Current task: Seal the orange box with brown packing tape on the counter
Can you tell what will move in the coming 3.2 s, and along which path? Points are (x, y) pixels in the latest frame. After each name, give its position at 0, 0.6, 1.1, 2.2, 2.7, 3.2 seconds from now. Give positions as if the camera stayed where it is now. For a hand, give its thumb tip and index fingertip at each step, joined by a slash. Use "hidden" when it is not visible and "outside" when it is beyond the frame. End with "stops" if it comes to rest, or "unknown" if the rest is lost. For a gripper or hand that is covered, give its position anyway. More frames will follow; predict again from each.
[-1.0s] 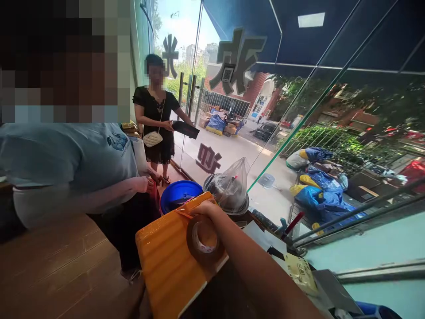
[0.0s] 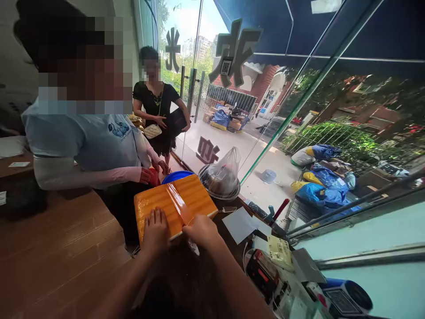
orange box: (175, 211) (178, 211) (178, 213) (176, 223) (189, 228) (182, 221)
brown packing tape roll: (193, 242) (201, 266) (205, 264) hidden hidden (205, 206)
right hand: (187, 227)/(193, 225) (196, 264)/(198, 262) (198, 260)/(201, 256) (204, 224)/(214, 218) (216, 218)/(223, 220) (196, 181)/(201, 183)

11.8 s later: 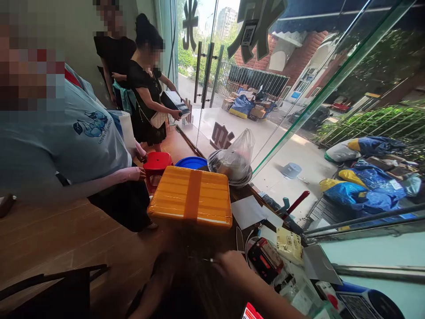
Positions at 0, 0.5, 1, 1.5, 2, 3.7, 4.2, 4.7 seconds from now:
brown packing tape roll: hidden (165, 275) (221, 282) (229, 302) (217, 292) (184, 255) (183, 245) (166, 270)
small thin metal cutter: (209, 260) (240, 274) hidden hidden hidden hidden hidden hidden
right hand: (211, 260)/(214, 263) (233, 269)/(228, 270) (230, 284)/(214, 268) (238, 314)/(224, 303) (225, 295)/(215, 298) (171, 272)/(173, 257) (168, 261)/(177, 254) (162, 301)/(169, 268)

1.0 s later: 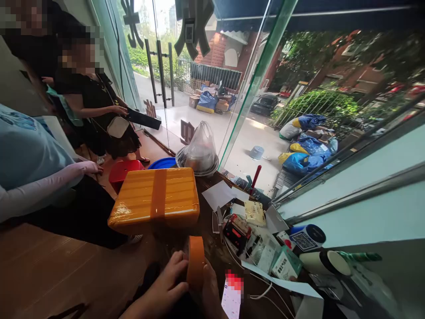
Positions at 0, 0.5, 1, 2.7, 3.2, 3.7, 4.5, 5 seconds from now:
brown packing tape roll: (195, 263) (201, 277) (192, 274) (163, 254) (160, 246) (142, 275) (197, 261) (214, 203)
left hand: (190, 270)/(189, 276) (202, 254)/(204, 252) (188, 252)/(190, 257) (121, 209)/(125, 210) unknown
right hand: (203, 262)/(191, 255) (208, 283)/(198, 280) (199, 273)/(193, 280) (150, 275)/(152, 260) (146, 266)/(155, 256) (140, 305)/(145, 272) (194, 276)/(201, 257) (213, 212)/(211, 215)

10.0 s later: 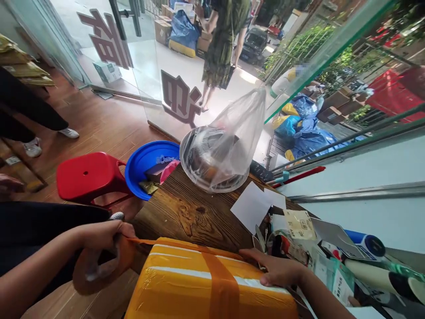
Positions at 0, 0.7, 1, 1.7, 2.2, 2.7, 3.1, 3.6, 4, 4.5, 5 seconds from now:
orange box: (212, 288) (200, 286) (200, 285) (188, 296) outside outside (202, 305) (194, 308) (188, 300) (183, 289) (185, 284)
brown packing tape roll: (103, 264) (118, 216) (101, 221) outside outside outside outside outside outside outside outside
left hand: (108, 243)/(136, 248) (119, 208)/(144, 209) (112, 209)/(133, 210) (73, 317)/(128, 266) outside/(106, 303) outside/(95, 301) outside/(100, 303) outside outside outside outside
right hand: (265, 279)/(238, 252) (250, 274)/(227, 252) (251, 273)/(227, 246) (214, 306)/(201, 265) outside unknown

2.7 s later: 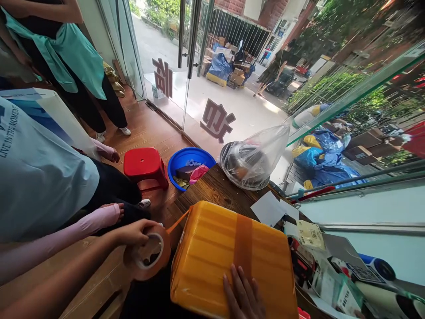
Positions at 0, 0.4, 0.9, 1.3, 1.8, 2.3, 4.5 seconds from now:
orange box: (237, 246) (238, 243) (232, 243) (230, 237) (226, 232) (227, 229) hidden
brown packing tape roll: (147, 251) (158, 261) (159, 294) (165, 289) outside (227, 296) outside
left hand: (146, 245)/(165, 231) (154, 263)/(167, 234) (156, 287)/(164, 261) (189, 266)/(205, 247) (201, 277)/(221, 259) (208, 295)/(221, 297) unknown

